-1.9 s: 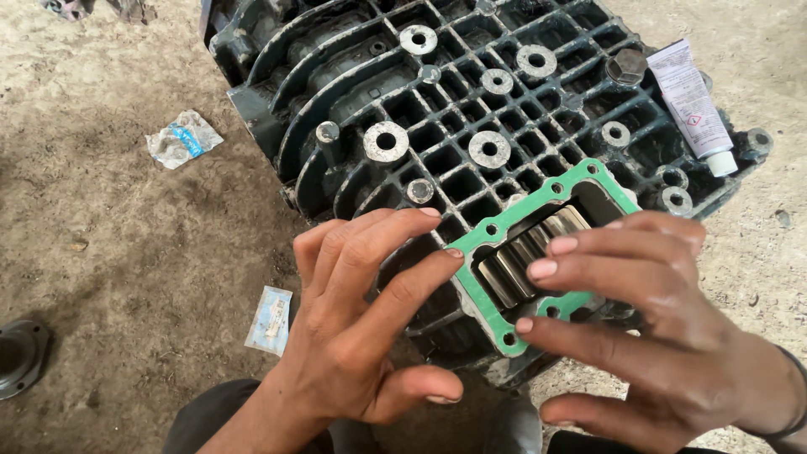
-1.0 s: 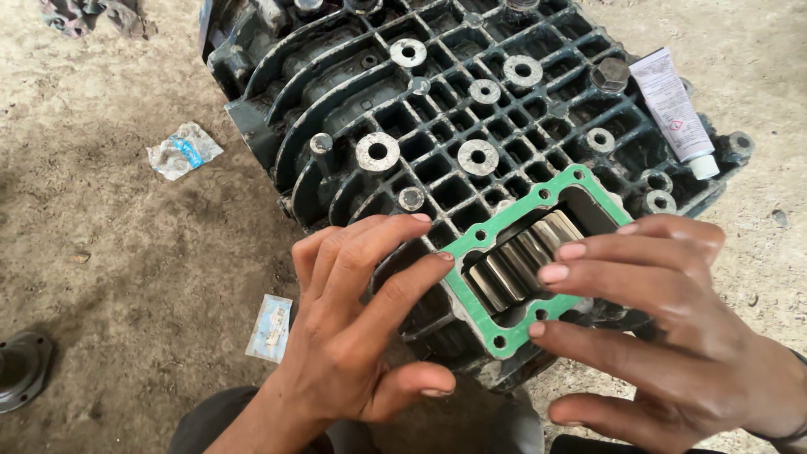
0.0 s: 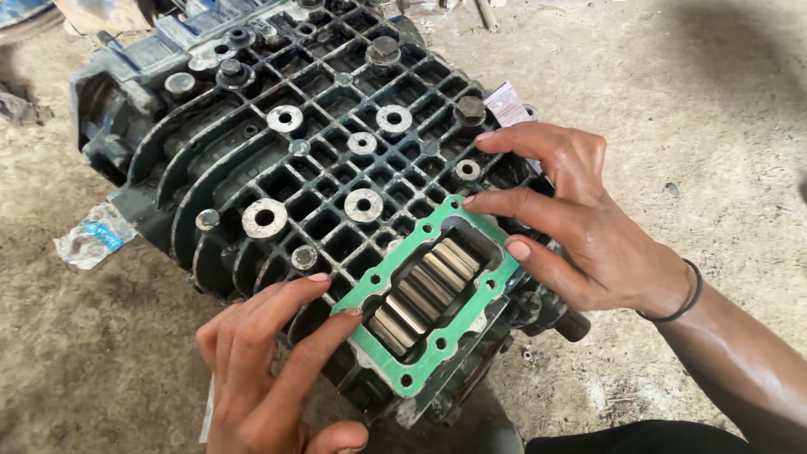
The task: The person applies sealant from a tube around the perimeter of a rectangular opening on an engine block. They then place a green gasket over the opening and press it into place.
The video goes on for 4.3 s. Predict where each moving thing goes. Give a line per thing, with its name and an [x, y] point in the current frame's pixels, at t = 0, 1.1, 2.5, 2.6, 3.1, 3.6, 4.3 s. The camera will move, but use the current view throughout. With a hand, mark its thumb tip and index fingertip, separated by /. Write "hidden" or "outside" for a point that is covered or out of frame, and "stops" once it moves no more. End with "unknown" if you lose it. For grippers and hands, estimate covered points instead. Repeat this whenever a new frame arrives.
left hand: [363, 429]/[350, 320] [366, 433]/[350, 308] outside/[351, 325] outside/[350, 322] outside/[346, 322] outside/[340, 323] outside/[341, 320]
right hand: [511, 246]/[480, 223] [487, 255]/[457, 232] [453, 299]/[407, 263] [442, 307]/[402, 278] [427, 318]/[392, 284] [418, 330]/[377, 297] [468, 384]/[406, 347]

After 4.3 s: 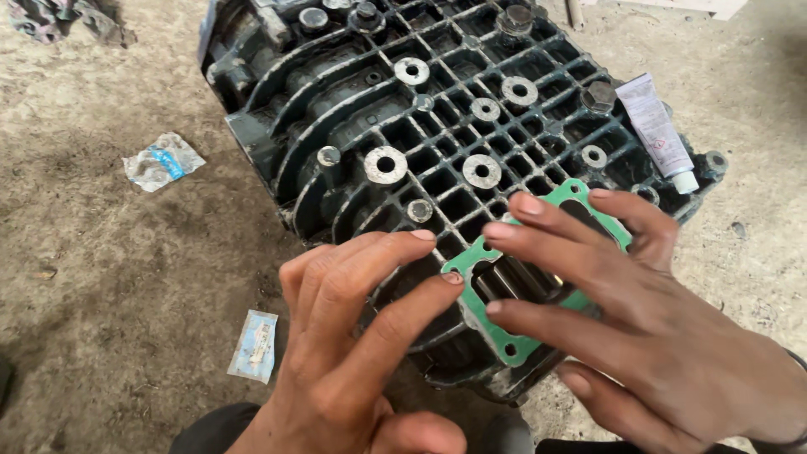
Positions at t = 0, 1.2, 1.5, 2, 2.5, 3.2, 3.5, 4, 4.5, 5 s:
left hand: [468, 440]/[449, 276] [502, 386]/[491, 287] [531, 372]/[555, 343] [530, 357]/[542, 339] [528, 357]/[542, 343] [522, 355]/[532, 337] [514, 349]/[521, 334] [505, 346]/[510, 334] [506, 344]/[518, 337] [516, 346]/[521, 341]
right hand: [570, 365]/[499, 317] [617, 345]/[567, 306] [633, 333]/[583, 286] [664, 310]/[608, 263] [672, 293]/[616, 258] [638, 322]/[589, 294] [671, 302]/[614, 282] [688, 278]/[632, 259] [666, 256]/[612, 229] [639, 234]/[585, 219]

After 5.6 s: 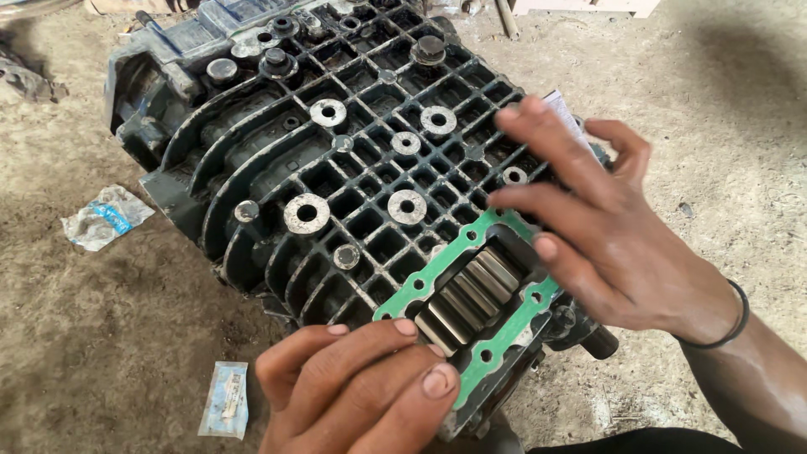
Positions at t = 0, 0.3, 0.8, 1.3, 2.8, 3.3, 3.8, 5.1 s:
left hand: [444, 394]/[441, 368] [438, 393]/[434, 371] [422, 361]/[410, 340] [423, 374]/[419, 344] [419, 365]/[411, 341] [409, 357]/[403, 338] [414, 361]/[404, 341] [385, 392]/[375, 362]
right hand: [543, 234]/[501, 213] [538, 250]/[497, 232] [613, 311]/[554, 297] [594, 324]/[544, 311] [627, 289]/[567, 264] [636, 292]/[576, 274] [605, 284]/[551, 270] [540, 246]/[498, 228]

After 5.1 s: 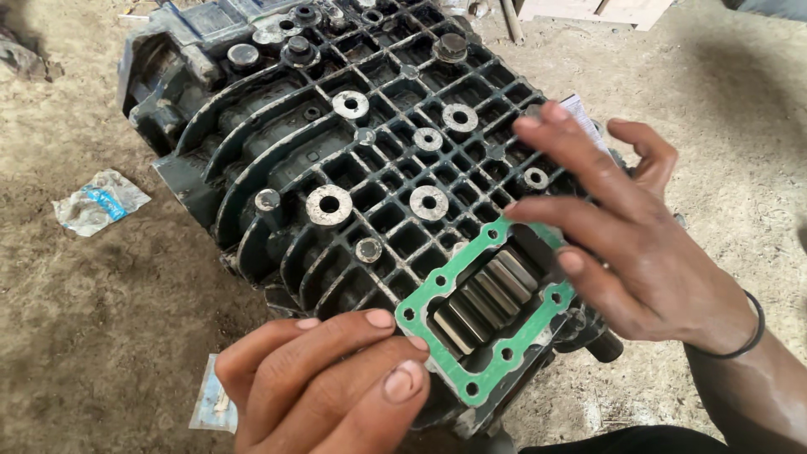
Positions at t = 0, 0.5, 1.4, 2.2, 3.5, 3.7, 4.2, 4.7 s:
left hand: [412, 385]/[407, 354] [422, 392]/[416, 365] outside/[350, 356] [339, 436]/[338, 360] [389, 389]/[373, 338] [392, 392]/[373, 342] [377, 377]/[364, 331] [363, 370]/[361, 323]
right hand: [565, 245]/[517, 226] [555, 263]/[504, 228] [508, 348]/[443, 291] [505, 383]/[437, 327] [576, 396]/[519, 366] [584, 381]/[537, 355] [601, 353]/[547, 325] [626, 320]/[574, 290]

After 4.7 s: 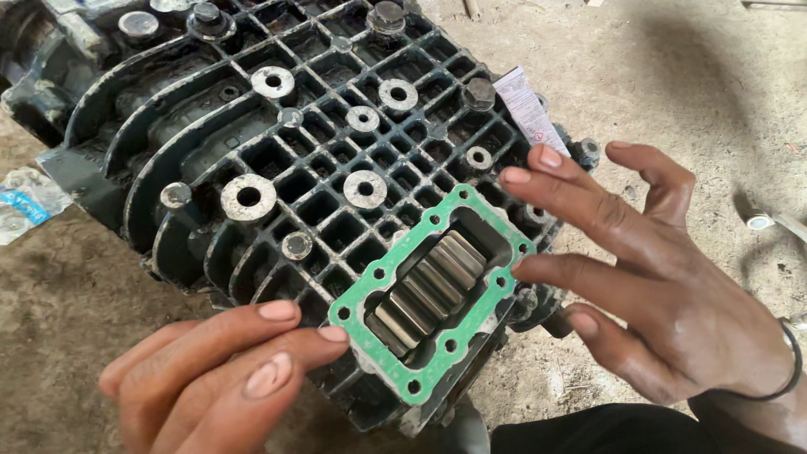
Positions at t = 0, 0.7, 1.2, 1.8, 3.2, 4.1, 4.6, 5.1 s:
white sealant tube: [530, 113] [530, 113] [530, 113] [530, 113] [530, 113] [470, 113] [484, 200] [500, 293]
left hand: [286, 394]/[282, 338] [268, 391]/[271, 343] [277, 402]/[268, 356] [276, 407]/[275, 360] [283, 432]/[245, 381] [284, 376]/[179, 274] [265, 359]/[220, 292] [390, 400]/[371, 357]
right hand: [574, 307]/[524, 278] [570, 275]/[531, 254] [543, 244]/[505, 222] [516, 232]/[472, 217] [467, 285]/[417, 254] [409, 133]/[413, 115] [64, 304]/[64, 285] [240, 300]/[219, 293]

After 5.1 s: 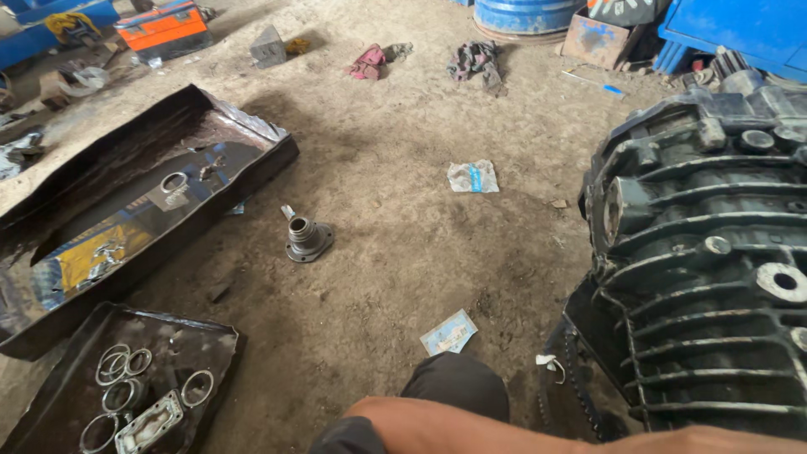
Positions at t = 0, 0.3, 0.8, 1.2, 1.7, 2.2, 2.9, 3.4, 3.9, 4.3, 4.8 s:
right hand: [621, 338]/[603, 320] outside outside outside outside outside outside outside outside outside outside

